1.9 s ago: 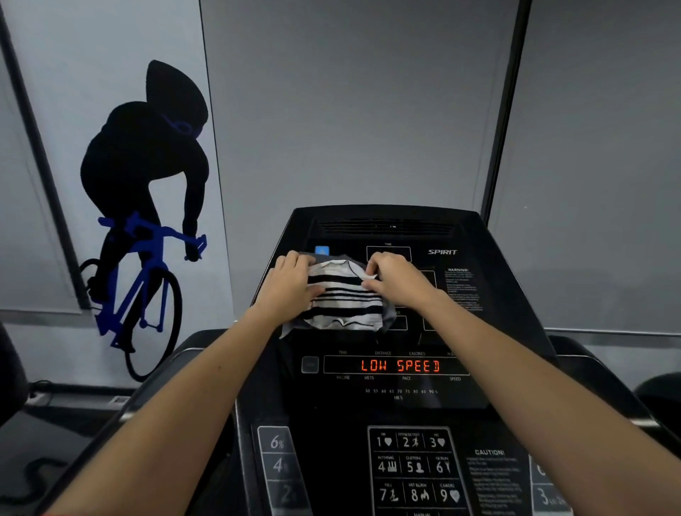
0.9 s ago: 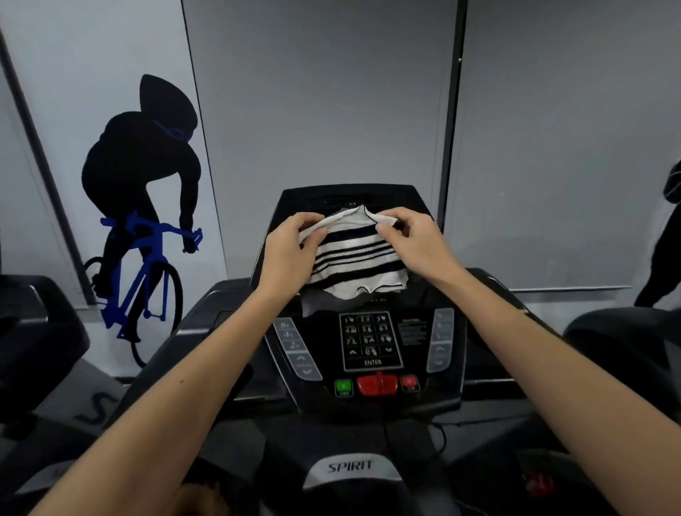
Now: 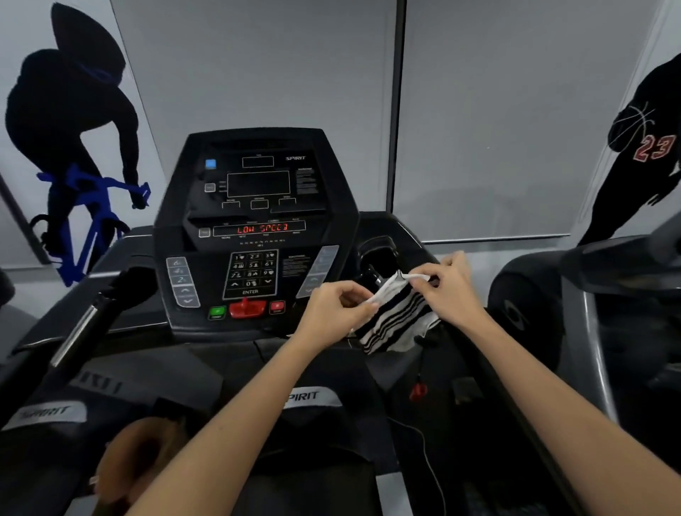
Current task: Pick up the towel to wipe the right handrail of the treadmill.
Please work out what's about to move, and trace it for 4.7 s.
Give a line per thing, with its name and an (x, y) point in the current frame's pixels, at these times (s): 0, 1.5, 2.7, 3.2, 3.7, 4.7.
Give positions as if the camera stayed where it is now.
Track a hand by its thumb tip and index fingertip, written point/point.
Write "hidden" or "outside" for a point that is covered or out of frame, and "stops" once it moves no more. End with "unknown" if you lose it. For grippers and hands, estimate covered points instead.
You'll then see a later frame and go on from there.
black and white striped towel: (395, 314) (405, 295) (408, 301) (408, 306) (406, 303) (386, 283)
left hand: (378, 302)/(377, 301) (368, 279)/(371, 261) stops
right hand: (411, 278)/(406, 276) (401, 294)/(395, 296) (409, 303)/(397, 298) (414, 308)/(403, 301) (413, 313)/(403, 299) (382, 274)/(371, 267)

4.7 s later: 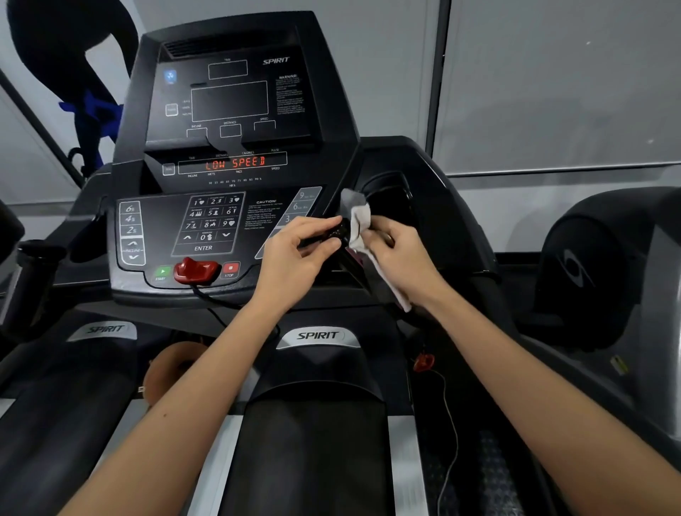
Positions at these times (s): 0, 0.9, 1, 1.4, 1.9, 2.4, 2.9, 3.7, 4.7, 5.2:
black and white striped towel: (368, 245) (351, 235) (359, 258) (351, 256) (381, 294) (373, 284) (347, 254) (391, 258) (380, 260) (388, 283)
left hand: (338, 239)/(341, 212) (332, 243)/(338, 220) (332, 240)/(341, 216) (316, 236)/(335, 222) (327, 232)/(339, 210) (326, 231)/(338, 211) (315, 237)/(335, 221) (328, 232)/(339, 213) stops
right hand: (362, 231)/(349, 221) (358, 264)/(347, 231) (375, 283)/(360, 256) (367, 272)/(354, 253) (390, 305)/(380, 290) (381, 300)/(374, 281) (354, 276)/(346, 249) (371, 250)/(358, 246) (371, 241)/(356, 240) (399, 308)/(391, 280)

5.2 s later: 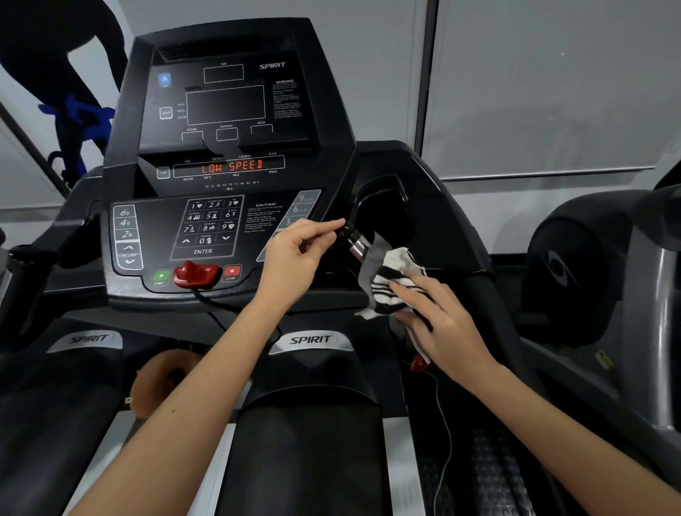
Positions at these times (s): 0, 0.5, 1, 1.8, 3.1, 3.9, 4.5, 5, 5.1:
black and white striped towel: (390, 283) (367, 281) (365, 246) (408, 283) (378, 276) (380, 274) (398, 278) (414, 281) (413, 277)
left hand: (331, 234)/(342, 215) (330, 234)/(342, 216) (330, 235)/(340, 220) (345, 238)/(349, 216) stops
right hand: (402, 307)/(394, 280) (395, 301)/(371, 277) (360, 241)/(350, 225) (397, 268)/(379, 268) (395, 305)/(383, 276) (386, 298)/(381, 269) (392, 274)/(385, 256) (396, 270)/(396, 283) (396, 268)/(399, 280)

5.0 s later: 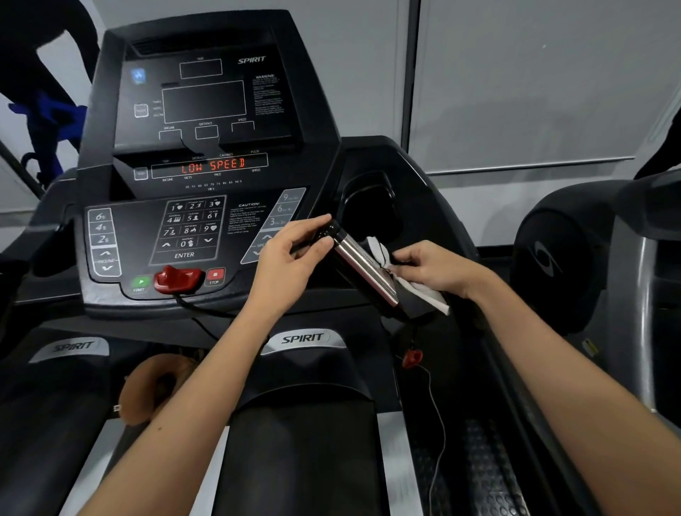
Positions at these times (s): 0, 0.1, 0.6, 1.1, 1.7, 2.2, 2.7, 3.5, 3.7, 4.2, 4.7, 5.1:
black and white striped towel: (402, 279) (402, 275) (395, 276) (376, 283) (369, 280) (353, 245) (389, 274) (362, 248) (368, 253) (344, 243) (376, 297) (355, 283)
right hand: (384, 268)/(384, 281) (383, 267)/(388, 279) (380, 264)/(370, 276) (385, 309)/(377, 281) (376, 303)/(370, 270) (338, 237)/(337, 241) (376, 257)/(375, 274) (351, 230)/(345, 242) (352, 232)/(338, 240) (344, 239)/(331, 223) (403, 318)/(380, 294) (382, 303)/(358, 275)

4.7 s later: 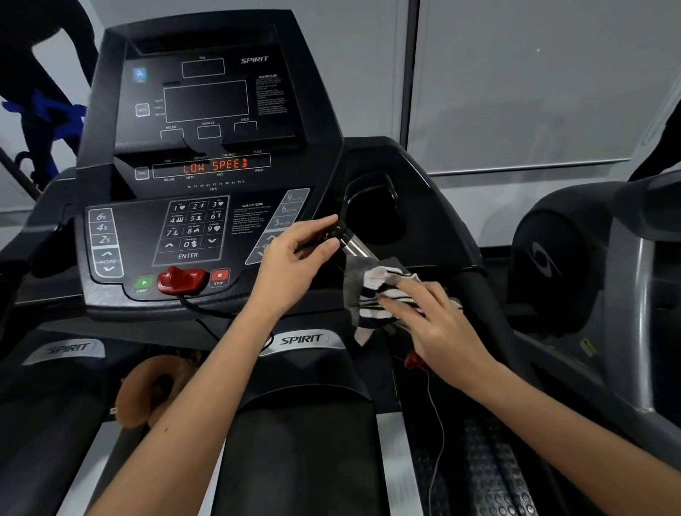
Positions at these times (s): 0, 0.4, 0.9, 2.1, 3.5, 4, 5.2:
black and white striped towel: (382, 298) (362, 283) (350, 271) (397, 289) (349, 217) (329, 237) (314, 237)
left hand: (334, 239)/(339, 212) (325, 240)/(337, 214) (326, 239)/(338, 214) (328, 237)/(338, 213) (352, 222)/(342, 193) (325, 227)/(328, 216) (310, 237)/(320, 242)
right hand: (409, 318)/(386, 294) (388, 303)/(364, 275) (369, 292)/(349, 262) (391, 304)/(382, 263) (380, 298)/(380, 251) (383, 314)/(387, 268) (383, 315)/(384, 267)

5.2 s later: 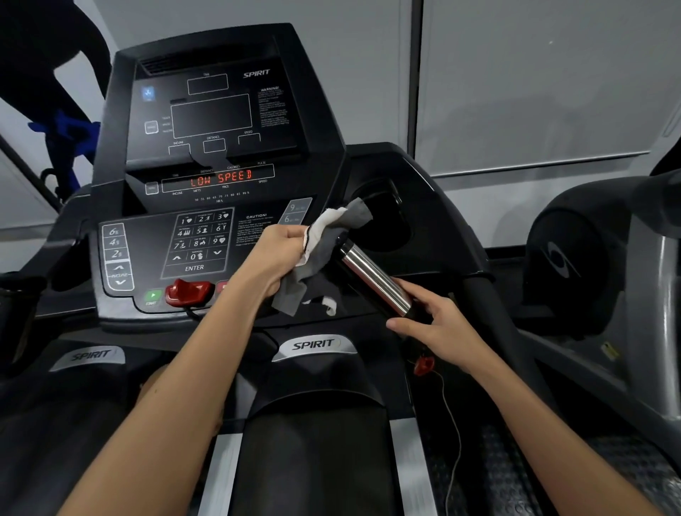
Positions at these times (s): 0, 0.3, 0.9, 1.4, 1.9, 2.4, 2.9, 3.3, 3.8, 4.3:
black and white striped towel: (316, 247) (319, 248) (321, 243) (315, 247) (325, 237) (316, 247) (325, 258) (337, 247) (335, 249) (316, 254)
left hand: (312, 247)/(322, 252) (324, 229)/(332, 227) (330, 243)/(335, 233) (323, 250)/(322, 250) (343, 222)/(341, 248) (328, 240)/(334, 249) (322, 255)/(325, 236) (334, 233)/(342, 222) (339, 232)/(339, 225) (307, 246)/(317, 258)

